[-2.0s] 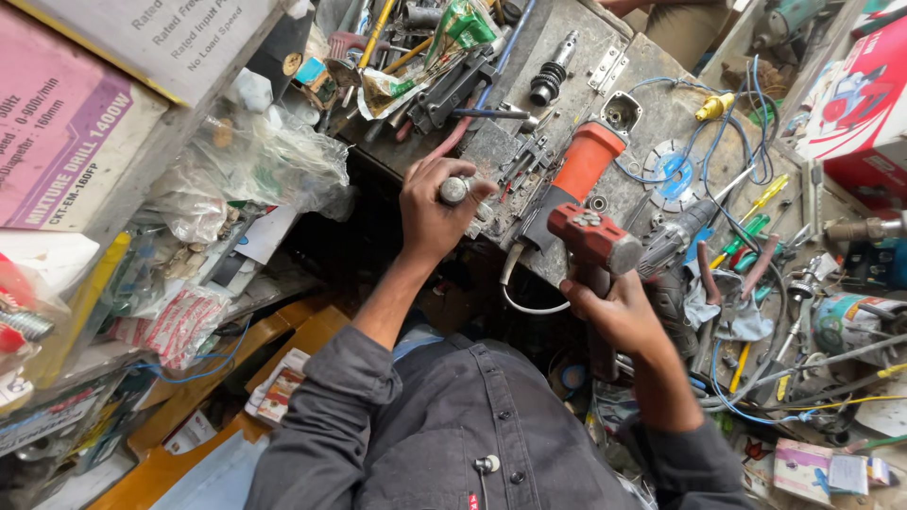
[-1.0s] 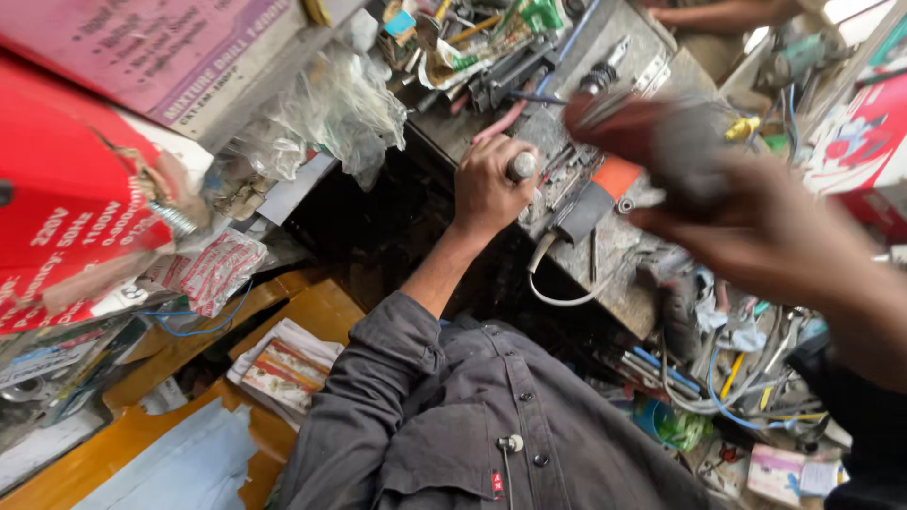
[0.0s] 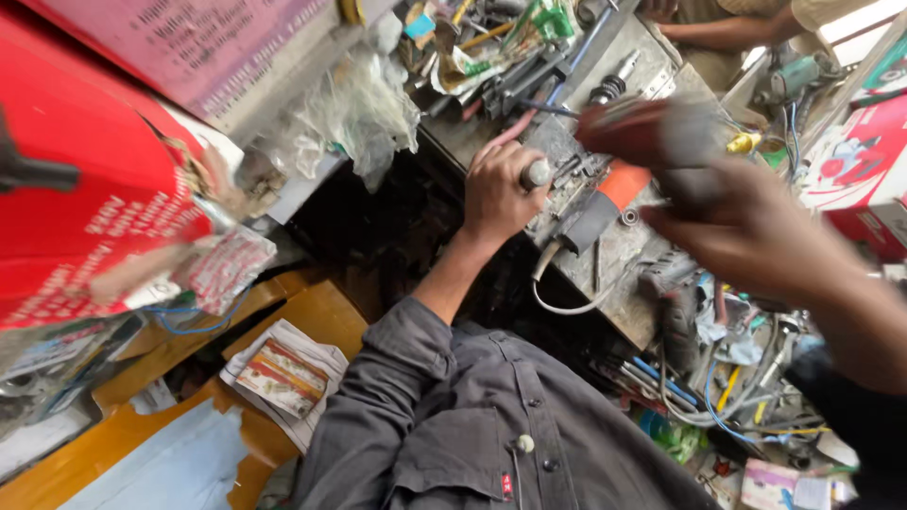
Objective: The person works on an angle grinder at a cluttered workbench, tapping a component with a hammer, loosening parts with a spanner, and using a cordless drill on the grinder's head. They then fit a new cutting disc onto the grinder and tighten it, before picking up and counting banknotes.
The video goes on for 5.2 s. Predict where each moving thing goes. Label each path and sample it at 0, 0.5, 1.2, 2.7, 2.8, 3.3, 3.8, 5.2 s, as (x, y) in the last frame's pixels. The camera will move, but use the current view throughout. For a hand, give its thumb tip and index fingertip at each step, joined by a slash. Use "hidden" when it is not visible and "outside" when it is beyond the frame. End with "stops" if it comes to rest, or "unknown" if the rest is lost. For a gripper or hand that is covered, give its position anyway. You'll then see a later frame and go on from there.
red-headed hammer: (666, 153) (635, 165) (891, 208) (786, 145) (770, 156) (707, 195) (696, 281) (639, 221)
cylindrical steel punch: (534, 176) (539, 176) (536, 177) (537, 178) (536, 178) (532, 179) (514, 155) (512, 183)
left hand: (548, 177)/(543, 160) (549, 174)/(544, 159) (547, 178)/(541, 162) (549, 175)/(541, 165) (548, 176)/(541, 167) (560, 179)/(544, 157) (534, 172)/(530, 137) (538, 169)/(534, 168)
right hand: (652, 222)/(659, 190) (626, 224)/(638, 208) (727, 216)/(744, 196) (685, 217)/(697, 206) (718, 218)/(731, 207) (653, 246)/(671, 247) (649, 299)/(662, 302) (610, 266)/(617, 250)

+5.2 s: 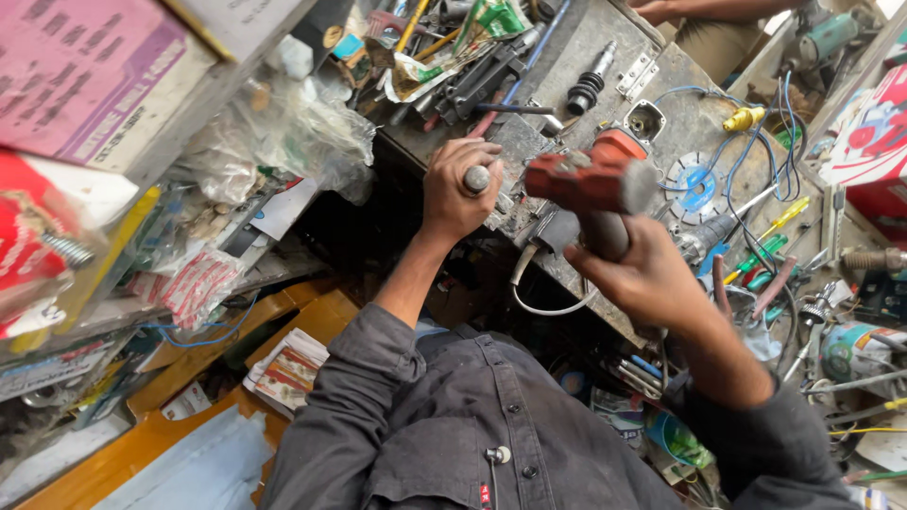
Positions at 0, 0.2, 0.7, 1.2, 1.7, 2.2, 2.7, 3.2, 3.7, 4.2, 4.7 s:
red-headed hammer: (598, 210) (524, 177) (572, 155) (631, 128) (557, 169) (611, 181) (585, 167) (608, 173) (639, 181) (645, 216) (533, 38)
cylindrical steel punch: (475, 180) (484, 177) (505, 170) (513, 166) (499, 176) (510, 174) (502, 172) (505, 172) (500, 178) (463, 171) (448, 29)
left hand: (499, 164)/(495, 164) (499, 176)/(495, 164) (514, 167)/(509, 165) (524, 166)/(511, 163) (516, 170)/(508, 168) (517, 173)/(512, 167) (518, 169)/(507, 168) (515, 167)/(509, 167) (517, 178)/(508, 165) (505, 159)/(499, 150) (486, 21)/(475, 33)
right hand: (570, 258)/(580, 241) (537, 230)/(541, 197) (643, 230)/(661, 201) (602, 200)/(625, 197) (562, 227)/(581, 206) (546, 238)/(564, 221) (578, 230)/(598, 225) (692, 222)/(712, 174) (591, 226)/(608, 202) (608, 241)/(620, 237) (524, 81)/(528, 53)

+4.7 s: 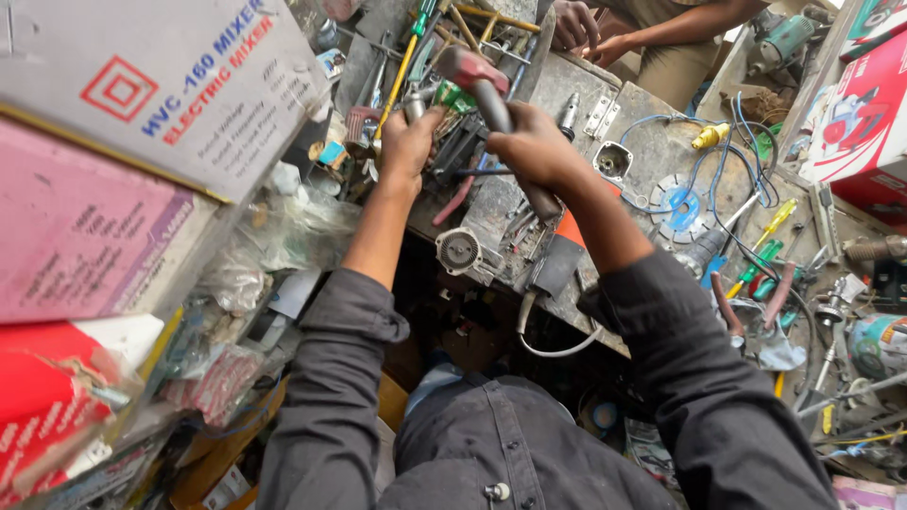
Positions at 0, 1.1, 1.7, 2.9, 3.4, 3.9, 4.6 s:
red-headed hammer: (489, 106) (472, 78) stops
gear and spindle assembly with silver flange: (461, 252) (467, 257) (464, 254) (466, 256) (454, 249) (511, 290) (597, 295)
thin metal file: (583, 291) (583, 291) (571, 308) hidden hidden (562, 331) (650, 327)
left hand: (447, 96)/(439, 106) (461, 274)/(462, 229) (467, 267)/(457, 223) (466, 273)/(464, 229) (472, 268)/(466, 224) (504, 325)/(521, 259) (605, 330)/(616, 267)
right hand: (489, 142)/(490, 115) (573, 305)/(589, 295) (572, 320)/(580, 309) (403, 281)/(397, 295) (446, 313)/(449, 309) (538, 336)/(520, 343) (606, 313)/(612, 305)

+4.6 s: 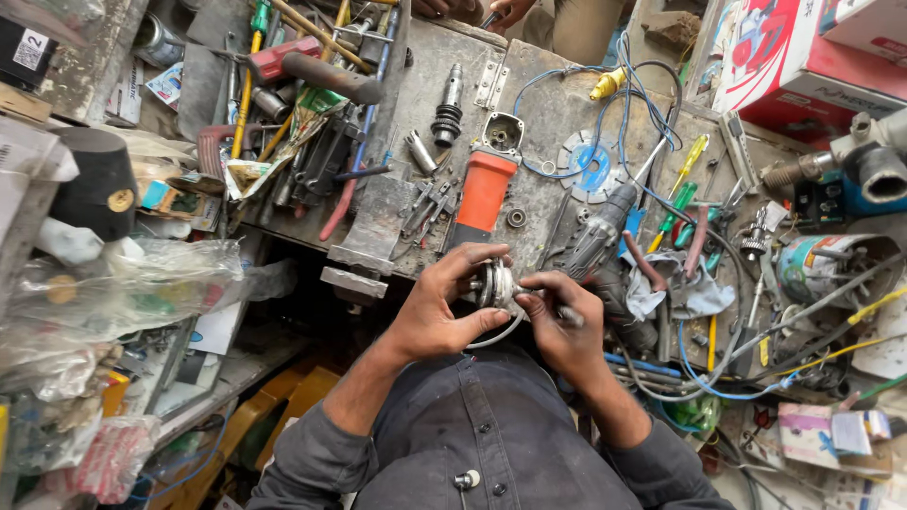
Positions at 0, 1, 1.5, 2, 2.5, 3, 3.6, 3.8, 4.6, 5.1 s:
gear and spindle assembly with silver flange: (496, 283) (538, 262) (526, 248) (514, 234) stops
crumpled green and white grease packet: (286, 142) (286, 142) (286, 142) (277, 145) (373, 174) (488, 213) (485, 201) (483, 202) (477, 171) (475, 156)
thin metal file: (556, 306) (561, 202) (563, 167) (570, 171) stops
left hand: (506, 320)/(508, 250) (550, 280)/(541, 234) (538, 254)/(537, 214) (330, 132)/(289, 86) (355, 219)/(352, 184) (492, 220)/(470, 191) (488, 218)/(480, 196) (483, 219)/(481, 202) (473, 184)/(460, 187) (472, 163)/(457, 171)
right hand: (520, 294)/(525, 285) (556, 245)/(555, 243) (569, 191)/(568, 162) (574, 200)/(578, 185) (551, 214)/(549, 201) (502, 215)/(490, 209) (500, 220)/(488, 213) (491, 218)/(480, 211) (487, 188)/(469, 197) (473, 177)/(455, 183)

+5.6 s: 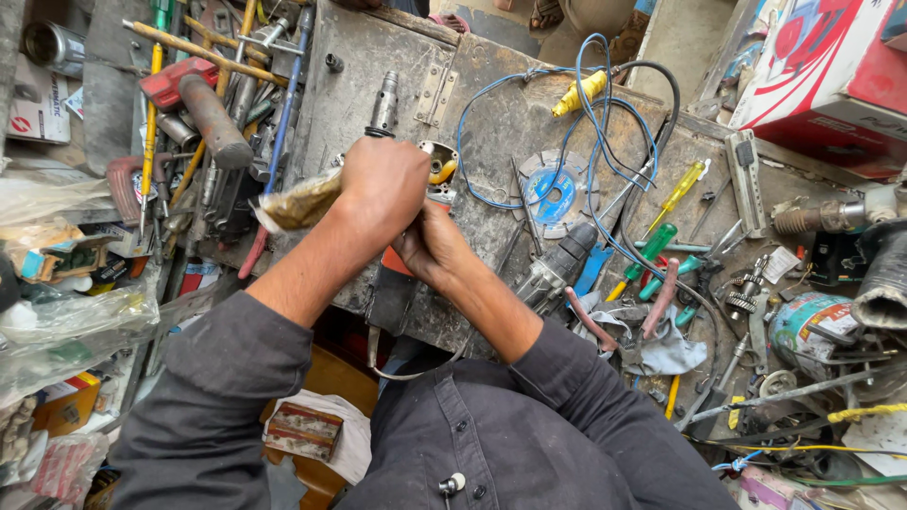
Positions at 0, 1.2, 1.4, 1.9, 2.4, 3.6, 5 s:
gear and spindle assembly with silver flange: (453, 273) (453, 273) (453, 273) (462, 268) (449, 277) (450, 316) (421, 169)
crumpled green and white grease packet: (309, 201) (361, 64) (284, 91) (202, 153) (195, 188) stops
left hand: (408, 180)/(403, 183) (411, 166)/(406, 154) (250, 119)/(253, 116) (183, 86)/(146, 74) (303, 239)/(267, 215) (458, 343)/(486, 302) (428, 211)/(403, 178)
right hand: (408, 193)/(393, 192) (532, 259)/(515, 262) (512, 261)/(506, 247) (490, 266)/(475, 246) (472, 273)/(468, 260) (486, 327)/(458, 309) (447, 166)/(443, 152)

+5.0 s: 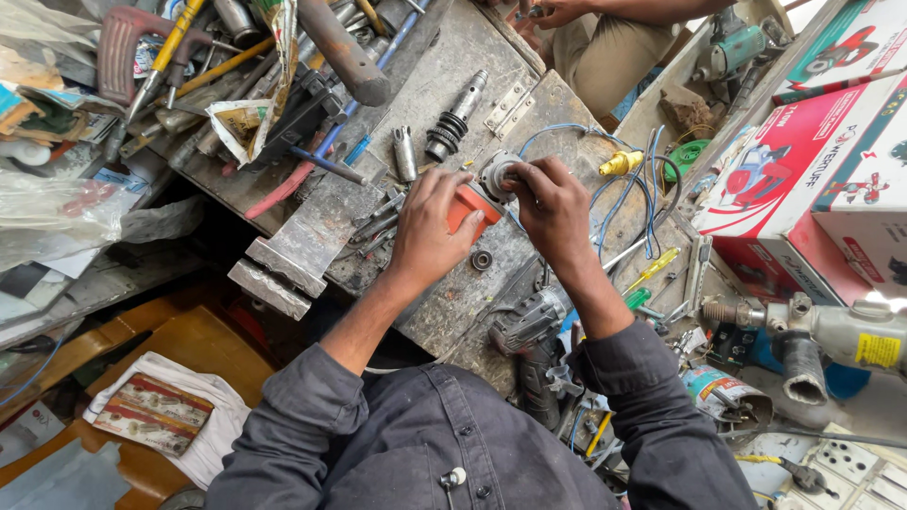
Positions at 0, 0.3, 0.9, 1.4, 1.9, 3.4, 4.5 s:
left hand: (477, 215)/(467, 176) (492, 219)/(475, 161) (493, 221)/(476, 162) (492, 222)/(479, 162) (497, 222)/(478, 160) (505, 225)/(477, 152) (504, 224)/(480, 161)
right hand: (508, 181)/(512, 168) (508, 183)/(512, 170) (505, 184)/(509, 172) (504, 187)/(512, 173) (511, 183)/(517, 170) (530, 181)/(533, 167) (507, 186)/(506, 172)

